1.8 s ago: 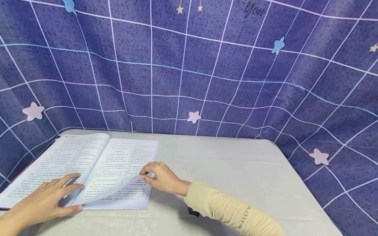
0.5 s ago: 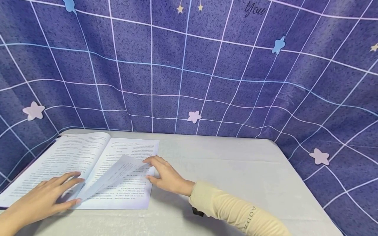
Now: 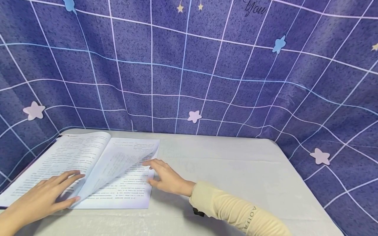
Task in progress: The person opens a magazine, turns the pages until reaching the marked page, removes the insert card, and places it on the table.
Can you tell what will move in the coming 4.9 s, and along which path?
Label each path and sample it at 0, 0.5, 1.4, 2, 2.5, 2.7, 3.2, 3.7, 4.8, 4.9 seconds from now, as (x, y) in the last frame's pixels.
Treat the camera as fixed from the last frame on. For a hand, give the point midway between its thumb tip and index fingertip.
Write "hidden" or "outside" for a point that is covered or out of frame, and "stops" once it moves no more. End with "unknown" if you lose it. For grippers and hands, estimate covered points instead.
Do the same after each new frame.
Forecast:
right hand: (141, 172) (141, 181) (142, 190) stops

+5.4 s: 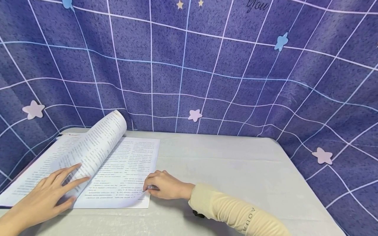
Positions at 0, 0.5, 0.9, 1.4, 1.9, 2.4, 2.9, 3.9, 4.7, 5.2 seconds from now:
right hand: (142, 192) (142, 191) (142, 190) (142, 188) (141, 184) (139, 180) (138, 176) (139, 176) (143, 169) (143, 175)

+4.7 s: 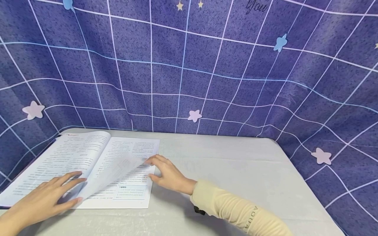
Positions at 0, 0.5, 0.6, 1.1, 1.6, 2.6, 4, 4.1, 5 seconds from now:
left hand: (80, 190) (79, 186) (78, 185) (76, 181) (76, 180) (80, 185) (82, 186) stops
right hand: (143, 169) (143, 175) (143, 177) (143, 186) (143, 191) stops

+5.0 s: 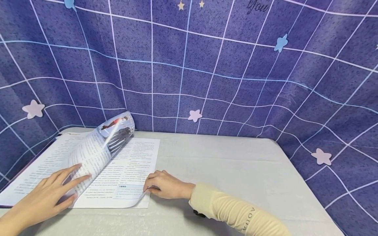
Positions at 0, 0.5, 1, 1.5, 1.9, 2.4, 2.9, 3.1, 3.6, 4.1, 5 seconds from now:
left hand: (81, 187) (81, 186) (81, 188) (81, 188) (80, 187) (78, 187) (77, 188) (78, 189) (79, 194) stops
right hand: (142, 192) (142, 191) (142, 191) (142, 192) (142, 191) (142, 191) (142, 190) (141, 191) (142, 191) (142, 187) (140, 182)

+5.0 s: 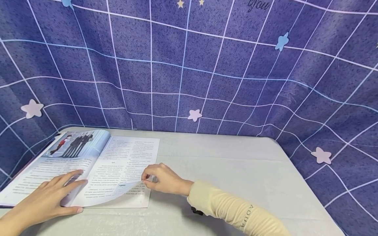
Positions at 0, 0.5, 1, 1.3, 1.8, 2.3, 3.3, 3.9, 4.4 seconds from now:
left hand: (80, 196) (81, 196) (81, 196) (81, 195) (80, 193) (80, 189) (77, 179) (81, 182) (81, 185)
right hand: (139, 182) (138, 181) (137, 180) (138, 180) (140, 176) (141, 172) (141, 188) (140, 189) (141, 183)

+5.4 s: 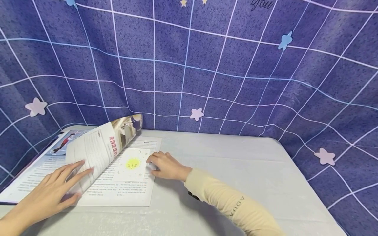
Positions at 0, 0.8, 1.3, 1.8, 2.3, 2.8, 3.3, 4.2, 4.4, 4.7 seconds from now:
right hand: (145, 168) (144, 160) (142, 157) (141, 156) stops

